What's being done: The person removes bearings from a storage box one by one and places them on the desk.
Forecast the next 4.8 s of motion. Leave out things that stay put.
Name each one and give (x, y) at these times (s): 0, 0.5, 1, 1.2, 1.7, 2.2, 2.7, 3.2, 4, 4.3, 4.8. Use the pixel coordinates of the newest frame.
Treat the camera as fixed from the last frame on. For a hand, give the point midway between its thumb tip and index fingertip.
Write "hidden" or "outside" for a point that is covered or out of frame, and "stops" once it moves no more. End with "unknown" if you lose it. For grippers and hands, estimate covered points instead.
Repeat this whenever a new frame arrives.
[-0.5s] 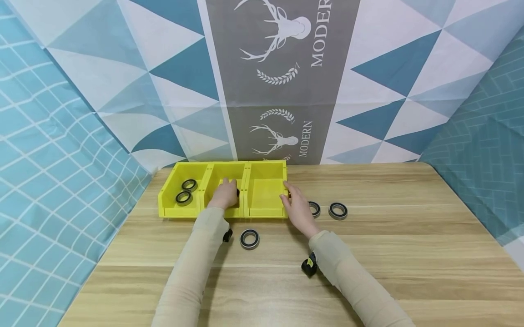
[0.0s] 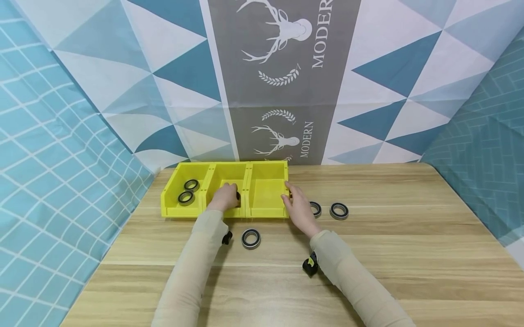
black and silver ring bearing: (237, 195) (232, 192) (228, 196) (228, 196) (230, 206) (229, 221) (232, 231) (232, 234) (231, 236) stops
left hand: (231, 196) (229, 197) (226, 196) (225, 197) (226, 208) (226, 223) (228, 234) (228, 239) (229, 233) (215, 210) (187, 186)

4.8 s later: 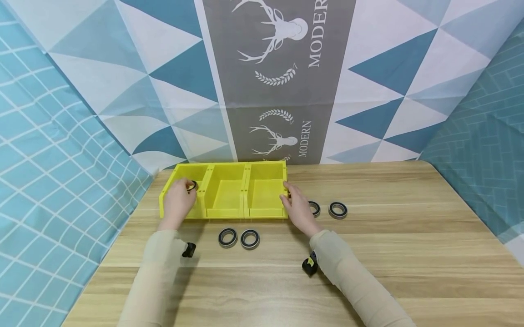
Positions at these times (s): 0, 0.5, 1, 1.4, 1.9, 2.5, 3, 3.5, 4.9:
black and silver ring bearing: hidden hidden hidden hidden (191, 196) (191, 197) (191, 197) (188, 194) (178, 197)
left hand: (185, 187) (182, 188) (184, 192) (184, 193) (187, 197) (185, 203) (185, 198) (183, 194) (173, 198)

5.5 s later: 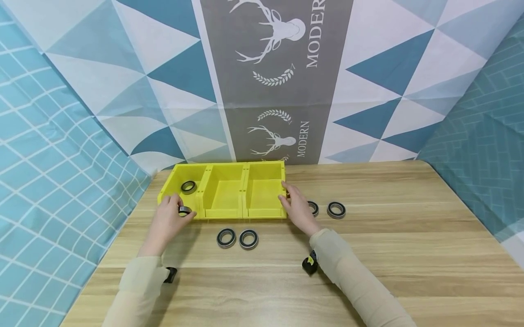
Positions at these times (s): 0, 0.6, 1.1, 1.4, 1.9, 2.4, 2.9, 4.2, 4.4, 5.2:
black and silver ring bearing: (184, 211) (193, 221) (200, 234) (201, 237) (204, 238) (203, 238) (200, 241) stops
left hand: (181, 212) (190, 225) (199, 239) (202, 241) (203, 243) (203, 241) (190, 216) (184, 184) (186, 184) (190, 188)

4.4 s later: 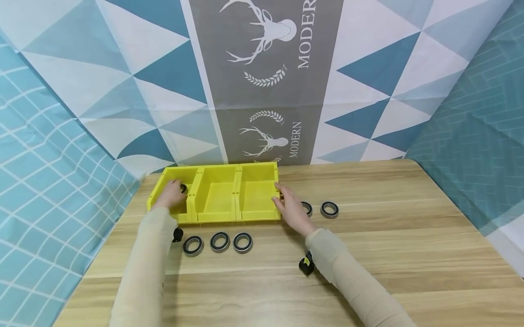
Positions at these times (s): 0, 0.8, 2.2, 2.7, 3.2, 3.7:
black and silver ring bearing: (182, 189) (185, 190) (179, 192) (171, 199) (167, 215) (172, 229)
left hand: (177, 187) (181, 191) (175, 192) (168, 198) (164, 216) (170, 232)

